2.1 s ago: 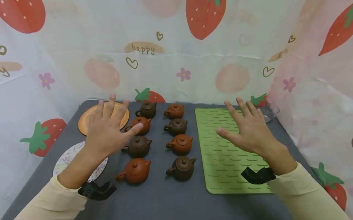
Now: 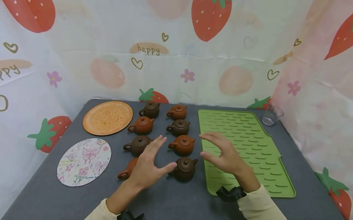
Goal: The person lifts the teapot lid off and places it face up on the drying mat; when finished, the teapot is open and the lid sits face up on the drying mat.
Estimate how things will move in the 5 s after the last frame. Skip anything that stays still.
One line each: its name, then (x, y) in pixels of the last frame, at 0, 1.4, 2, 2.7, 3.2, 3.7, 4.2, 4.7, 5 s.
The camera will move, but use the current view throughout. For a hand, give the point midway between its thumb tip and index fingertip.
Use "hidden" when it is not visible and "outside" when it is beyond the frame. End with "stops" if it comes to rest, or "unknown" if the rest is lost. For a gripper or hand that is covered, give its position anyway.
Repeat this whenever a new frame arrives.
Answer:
dark brown teapot lid: (186, 164) (185, 164) (183, 164) (184, 160) (188, 157) (191, 152) (200, 152) (212, 151) (219, 152)
left hand: (170, 147) (179, 159) (181, 161) stops
right hand: (196, 143) (182, 157) (181, 160) (186, 156) (187, 149) (190, 149) (197, 148) (208, 147) (215, 149)

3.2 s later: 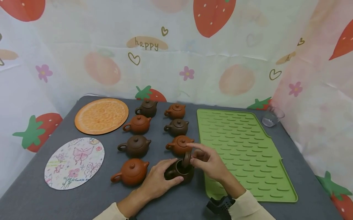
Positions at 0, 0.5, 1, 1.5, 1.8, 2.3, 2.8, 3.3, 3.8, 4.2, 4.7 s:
dark brown teapot lid: (187, 159) (190, 154) (199, 154) (211, 152) (219, 153) (233, 160) (250, 166) (256, 173) (259, 178) (262, 180) (266, 181)
right hand: (186, 150) (189, 151) (197, 150) (208, 149) (215, 151) (229, 156) (243, 161) (249, 168) (250, 171) (253, 175) (256, 176)

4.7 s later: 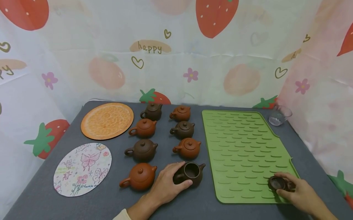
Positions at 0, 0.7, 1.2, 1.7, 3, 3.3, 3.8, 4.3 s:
left hand: (187, 166) (187, 166) (185, 160) (170, 151) (134, 154) (134, 158) (138, 165) (136, 169)
right hand: (265, 177) (265, 177) (268, 166) (261, 153) (205, 146) (191, 148) (174, 153) (159, 158)

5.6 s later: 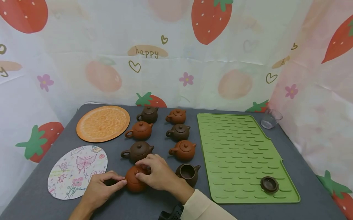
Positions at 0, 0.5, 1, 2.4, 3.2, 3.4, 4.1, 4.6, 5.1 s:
red clay teapot lid: (136, 174) (136, 173) (136, 171) (147, 163) (173, 161) (180, 163) (205, 165) (221, 169) (231, 174)
right hand: (136, 166) (135, 166) (140, 164) (150, 157) (171, 156) (177, 157) (200, 160) (214, 163) (223, 167)

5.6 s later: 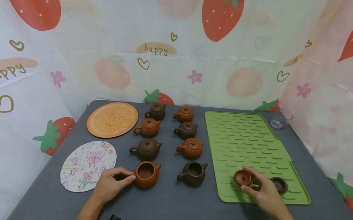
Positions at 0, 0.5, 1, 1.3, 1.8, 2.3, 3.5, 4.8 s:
left hand: (136, 171) (136, 171) (137, 171) (136, 170) (137, 159) (159, 139) (181, 140) (183, 144)
right hand: (234, 171) (234, 176) (234, 176) (236, 175) (240, 164) (236, 144) (197, 133) (188, 141)

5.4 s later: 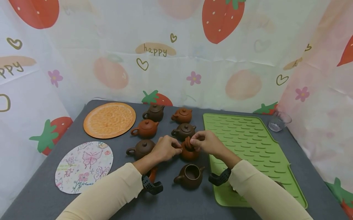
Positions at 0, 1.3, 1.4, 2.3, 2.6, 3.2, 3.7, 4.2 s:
red clay teapot lid: (189, 143) (195, 137) (196, 137) (212, 138) (220, 140) (233, 148) (240, 155) (247, 161)
right hand: (188, 140) (191, 135) (191, 136) (206, 137) (213, 139) (225, 146) (232, 152) (239, 158)

